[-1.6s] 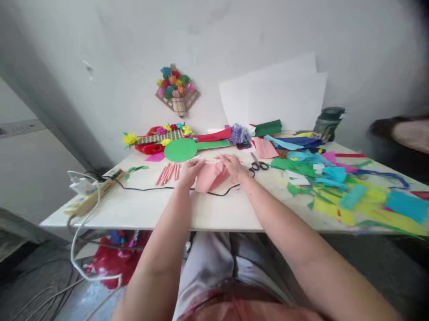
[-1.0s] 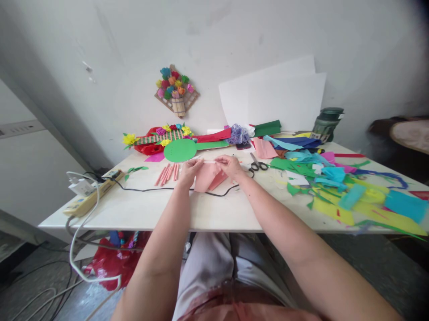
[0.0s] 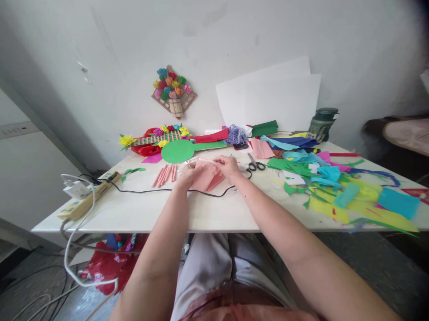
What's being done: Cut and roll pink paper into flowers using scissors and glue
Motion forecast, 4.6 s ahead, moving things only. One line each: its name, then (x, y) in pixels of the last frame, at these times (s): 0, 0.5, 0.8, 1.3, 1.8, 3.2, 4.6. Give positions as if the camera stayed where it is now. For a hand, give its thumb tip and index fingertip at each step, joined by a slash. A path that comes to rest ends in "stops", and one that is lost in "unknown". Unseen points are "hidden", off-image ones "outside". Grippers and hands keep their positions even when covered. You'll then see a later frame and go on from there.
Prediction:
thin white stick: (209, 160) (220, 152) (230, 149) (251, 157) hidden hidden hidden
black-handled scissors: (254, 163) (254, 163) (254, 163) (253, 158) (252, 155) (215, 155) (216, 156)
left hand: (205, 166)/(206, 167) (205, 164)/(205, 163) (201, 163)/(200, 163) (198, 160)/(197, 160) (193, 160)/(193, 158) (192, 159)/(194, 155) (199, 164)/(198, 160)
right hand: (213, 163)/(211, 163) (223, 154)/(222, 154) (234, 153)/(233, 155) (252, 162)/(257, 158) (253, 162)/(259, 157) (213, 160)/(216, 154) (217, 163)/(216, 155)

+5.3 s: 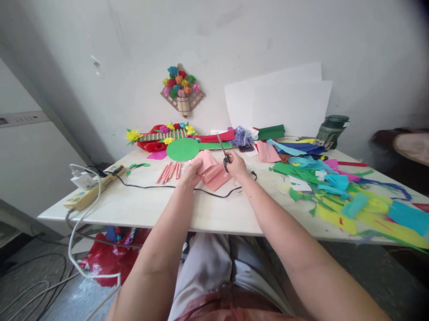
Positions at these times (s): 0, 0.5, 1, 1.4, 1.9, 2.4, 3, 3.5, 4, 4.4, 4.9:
thin white stick: hidden hidden hidden hidden (244, 158) (224, 150) (208, 168) (208, 170) (209, 168) (207, 169) (212, 162)
black-handled scissors: (225, 156) (251, 154) hidden hidden hidden hidden (261, 167) stops
left hand: (203, 160)/(202, 155) (202, 160)/(202, 155) (205, 160)/(205, 155) (205, 160)/(206, 154) (204, 162)/(204, 159) (203, 162)/(204, 159) (204, 163)/(209, 158) stops
right hand: (222, 162)/(224, 156) (247, 159)/(252, 158) (259, 165)/(263, 161) (254, 163)/(256, 160) (255, 162)/(255, 162) (232, 154)/(230, 155) (217, 167)/(215, 170) (216, 168)/(217, 172) (219, 162)/(217, 164) (213, 168)/(212, 169) (219, 161)/(218, 162)

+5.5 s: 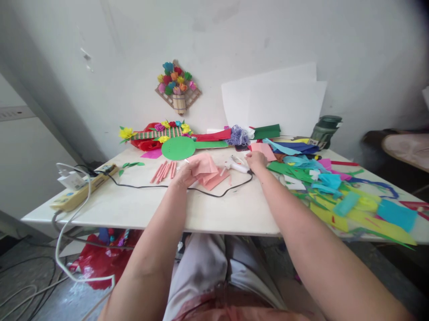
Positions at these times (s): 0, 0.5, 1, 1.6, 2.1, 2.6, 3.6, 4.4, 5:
black-handled scissors: (257, 163) (257, 160) (257, 158) (227, 160) (227, 172) (223, 172) stops
left hand: (200, 161)/(204, 157) (199, 160)/(202, 157) (196, 159)/(199, 155) (192, 157)/(195, 153) (190, 157)/(192, 154) (191, 157)/(194, 152) stops
right hand: (247, 157)/(246, 157) (253, 170)/(256, 163) (257, 163)/(260, 158) (226, 161)/(228, 166) (226, 173)/(225, 179) (220, 171)/(225, 177) (218, 169)/(219, 176) stops

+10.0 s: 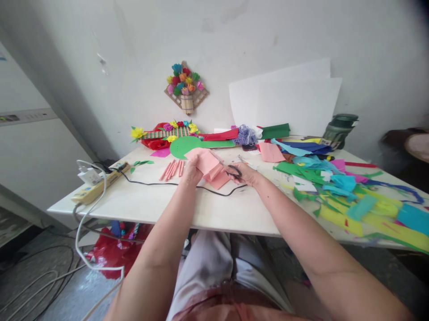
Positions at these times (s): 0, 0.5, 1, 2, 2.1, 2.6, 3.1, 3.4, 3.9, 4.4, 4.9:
left hand: (199, 154)/(199, 152) (193, 152)/(198, 151) (198, 155)/(196, 153) (200, 153)/(199, 153) (200, 153)/(199, 153) (201, 154)/(199, 153) (200, 153)/(198, 154) (201, 155)/(200, 153) (201, 155)/(200, 154) (199, 154)/(199, 154) (188, 150)/(197, 152)

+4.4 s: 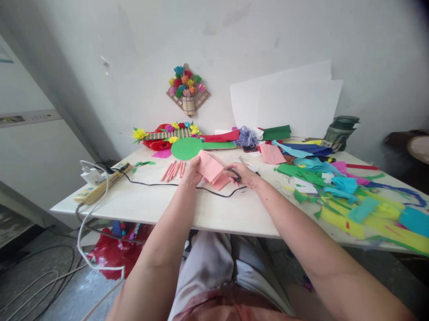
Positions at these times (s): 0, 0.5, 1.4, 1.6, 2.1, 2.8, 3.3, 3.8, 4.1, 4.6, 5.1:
left hand: (200, 155)/(200, 155) (189, 151)/(199, 154) (201, 159)/(199, 161) (203, 160)/(201, 161) (204, 159)/(201, 162) (202, 159)/(200, 162) (204, 159)/(202, 163) stops
right hand: (223, 174)/(226, 172) (224, 176)/(230, 171) (224, 176)/(223, 176) (224, 174)/(230, 180) (226, 174)/(231, 180) (224, 177)/(231, 180) stops

